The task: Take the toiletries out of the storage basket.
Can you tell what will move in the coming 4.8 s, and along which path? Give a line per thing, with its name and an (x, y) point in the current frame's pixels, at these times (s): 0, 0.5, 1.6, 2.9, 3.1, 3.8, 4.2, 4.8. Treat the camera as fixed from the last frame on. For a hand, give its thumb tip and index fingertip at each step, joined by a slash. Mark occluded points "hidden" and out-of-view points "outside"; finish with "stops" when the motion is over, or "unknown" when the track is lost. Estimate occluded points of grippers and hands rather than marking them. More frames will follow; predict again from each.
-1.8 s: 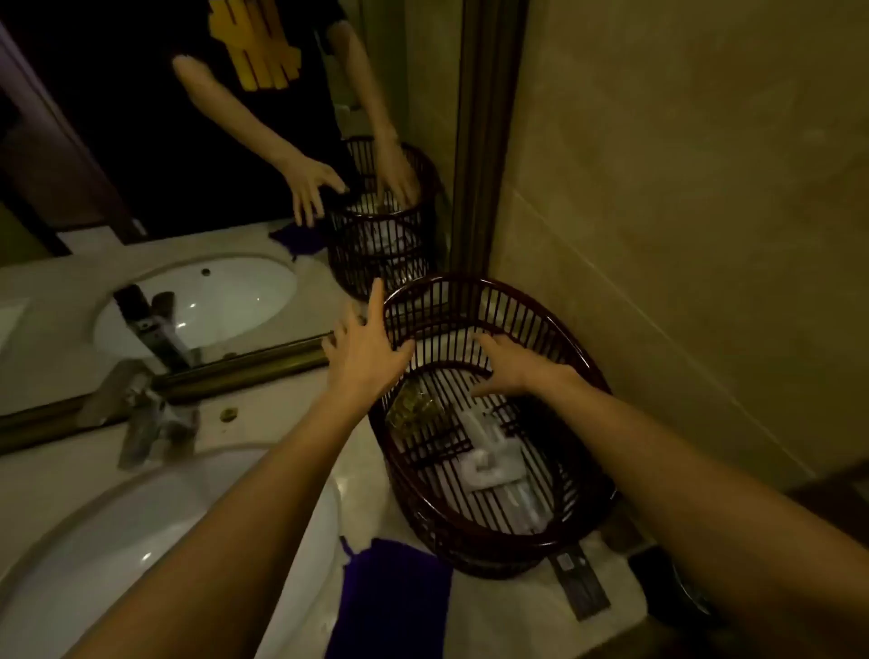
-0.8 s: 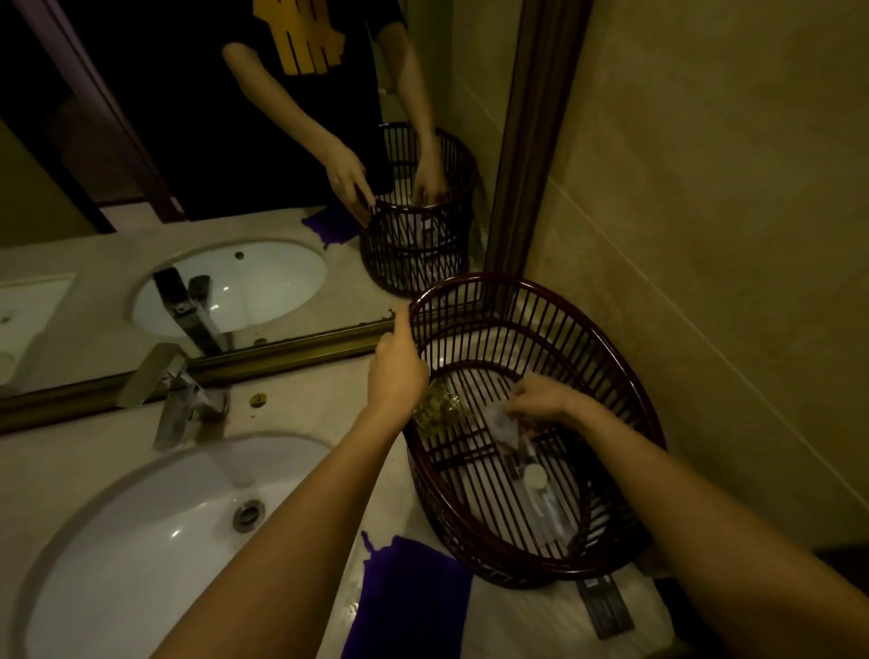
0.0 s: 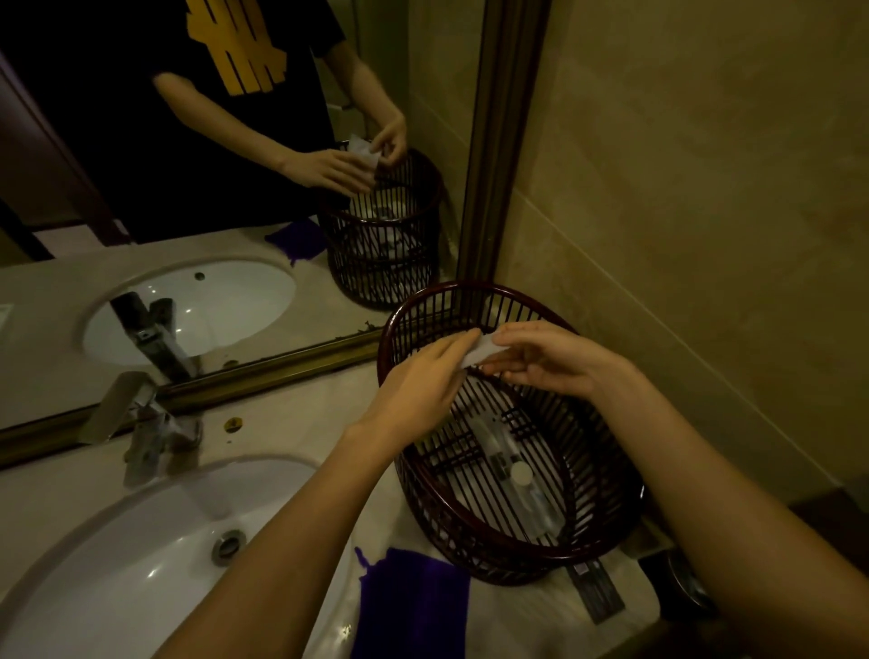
square white sachet with dark label: (481, 349) (424, 343) (423, 345) (432, 347) (431, 348) (432, 346) (443, 357) (425, 344)
long wrapped toothbrush packet: (508, 446) (508, 446) (497, 417) (412, 344) (409, 343) (410, 344) (400, 324) (416, 378)
long wrapped comb packet: (513, 478) (513, 478) (513, 478) (513, 478) (513, 478) (493, 383) (423, 336) (394, 372)
left hand: (462, 370)/(475, 321) (428, 368)/(426, 318) (405, 340)/(426, 334) (426, 370)/(425, 326) (423, 371)/(421, 328) (402, 334)/(428, 330) (382, 324)/(426, 328) (405, 345)/(423, 332)
right hand: (487, 342)/(483, 341) (506, 423)/(515, 424) (506, 401)/(507, 400) (479, 334)/(485, 339) (487, 435)/(496, 422) (494, 367)/(493, 371) (423, 312)/(428, 328) (475, 379)/(482, 375)

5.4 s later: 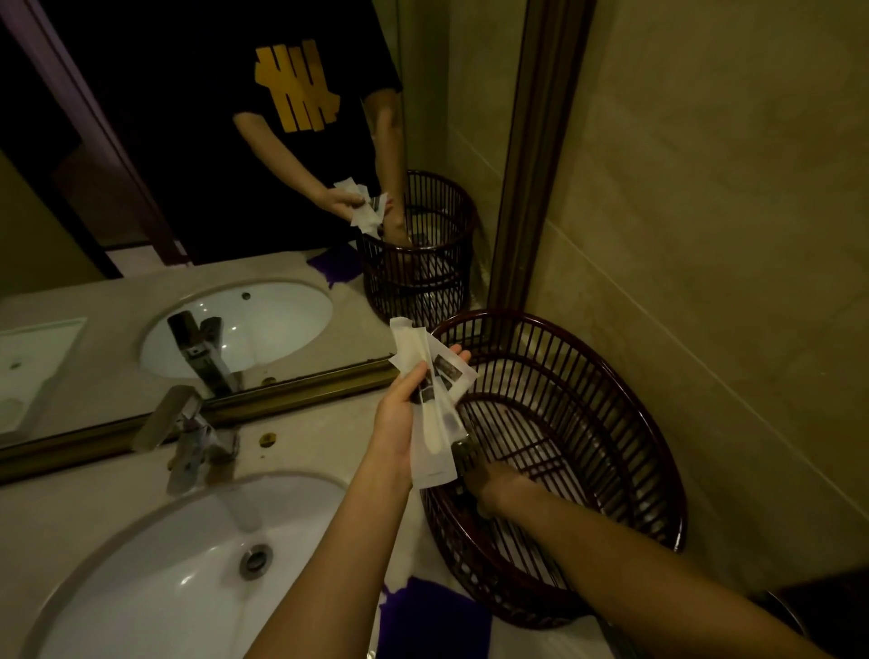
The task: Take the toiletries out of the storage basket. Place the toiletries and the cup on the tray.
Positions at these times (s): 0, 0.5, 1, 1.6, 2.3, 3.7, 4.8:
square white sachet with dark label: (447, 368) (454, 373) (445, 369) (442, 368) (445, 371) (181, 448) outside
long wrapped toothbrush packet: (444, 404) (448, 404) (444, 408) (442, 406) (442, 411) (189, 500) outside
long wrapped comb packet: (425, 399) (429, 396) (421, 403) (421, 402) (421, 408) (133, 529) outside
small round white soap: (488, 390) (489, 330) (419, 383) (421, 374) (416, 385) (58, 536) outside
yellow translucent cup: hidden hidden hidden hidden (475, 408) (328, 407) outside
left hand: (427, 368)/(444, 356) (420, 355)/(455, 354) (434, 372)/(445, 357) (432, 375)/(437, 351) (436, 379)/(445, 357) (154, 467)/(183, 415) outside
right hand: (486, 503)/(479, 481) (504, 331)/(495, 325) (502, 339)/(502, 347) (442, 427)/(449, 422) (475, 427)/(481, 397) (327, 358)/(289, 387) outside

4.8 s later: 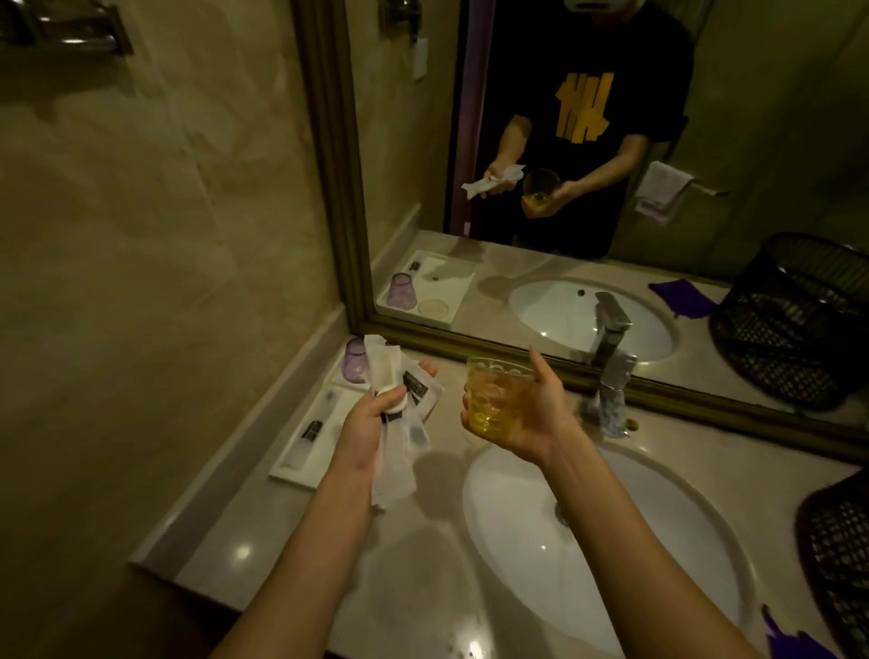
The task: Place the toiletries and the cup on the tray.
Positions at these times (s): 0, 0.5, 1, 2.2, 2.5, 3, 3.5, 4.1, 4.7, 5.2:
square white sachet with dark label: (417, 387) (383, 371) (357, 382) (350, 381) (348, 381) (354, 383) (340, 386) (323, 389) (310, 395) (303, 392)
long wrapped toothbrush packet: (411, 424) (376, 410) (351, 424) (344, 414) (343, 412) (350, 413) (333, 385) (316, 398) (332, 387) (335, 432)
long wrapped comb packet: (390, 423) (359, 406) (333, 412) (346, 402) (330, 398) (339, 400) (339, 384) (357, 423) (351, 428) (351, 428)
small round white soap: (392, 398) (361, 383) (335, 391) (357, 379) (371, 457) (371, 466) (370, 474) stops
yellow translucent cup: (497, 398) (444, 365) (411, 361) (399, 365) stops
left hand: (406, 394)/(417, 373) (375, 380)/(387, 357) (347, 385)/(358, 377) (348, 373)/(365, 375) (331, 373)/(343, 376) (340, 373)/(348, 367) (327, 372)/(347, 374) (308, 379)/(328, 379) (309, 382)/(321, 378) (294, 382)/(306, 376)
right hand: (524, 348)/(473, 375) (452, 337)/(429, 350) (394, 371)/(425, 347) (350, 386)/(363, 378) (369, 456)/(374, 457) (341, 415)/(340, 447) (338, 420)/(336, 432) (344, 451)/(345, 468) (323, 421)/(320, 440) (322, 443)/(317, 470)

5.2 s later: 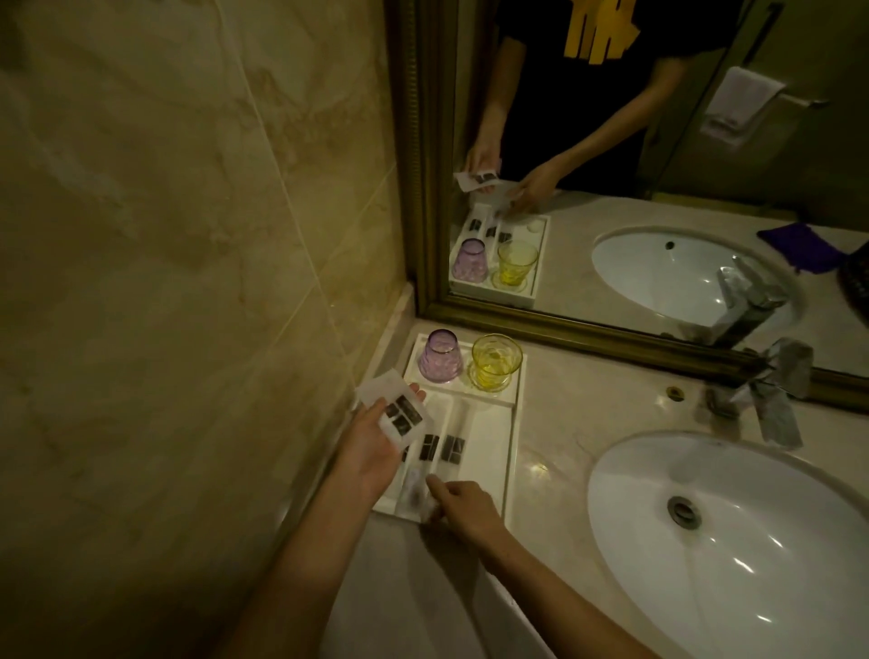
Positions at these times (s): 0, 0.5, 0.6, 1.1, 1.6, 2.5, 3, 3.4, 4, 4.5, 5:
square white sachet with dark label: (396, 412) (473, 423) (486, 421) (494, 435) stops
left hand: (386, 403)/(396, 389) (462, 407)/(473, 398) (466, 410)/(473, 402) (452, 464)/(460, 438) (441, 494)/(451, 453) (427, 505)/(424, 460) (419, 527)/(444, 496) (444, 516)/(447, 486) (447, 510)/(451, 478) (445, 505)/(458, 460) (445, 507)/(458, 460)
right hand: (429, 475)/(425, 506) (490, 426)/(491, 448) (503, 428)/(505, 447) (501, 441)/(522, 447) (502, 442)/(496, 421) (447, 512)/(449, 447) (491, 498)/(489, 492) (495, 515)/(489, 497) (491, 524)/(491, 509) (492, 516)/(491, 512) (505, 387)/(509, 359)

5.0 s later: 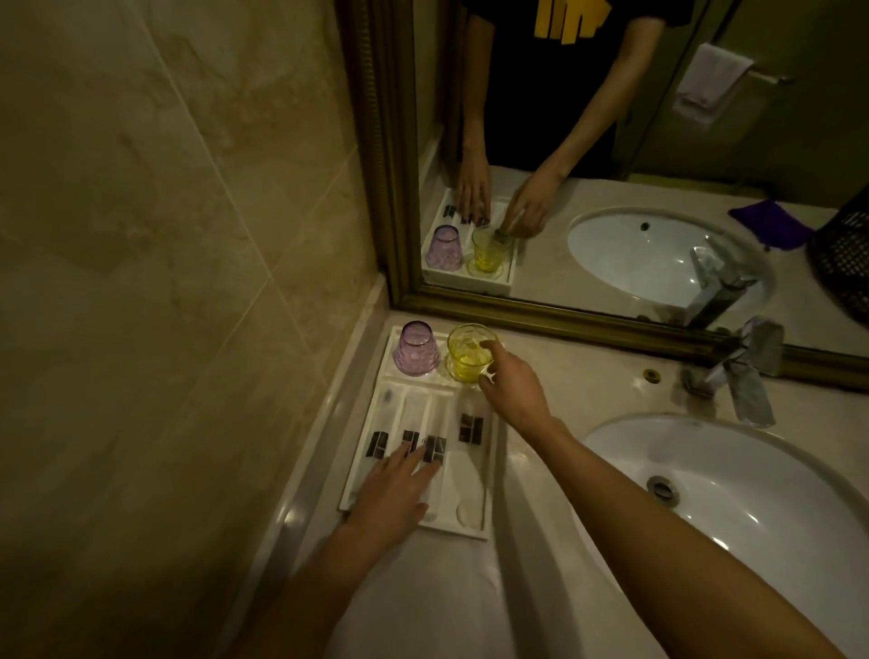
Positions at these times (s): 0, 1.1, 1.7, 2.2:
yellow translucent cup: (470, 353) (462, 385) (471, 354) (467, 356)
left hand: (425, 502)/(437, 454) (434, 393)/(443, 380) (431, 467)/(428, 416) (428, 478)/(431, 429)
right hand: (482, 377)/(484, 348) (501, 375)/(492, 399) (466, 366)/(484, 339) (461, 366)/(486, 329)

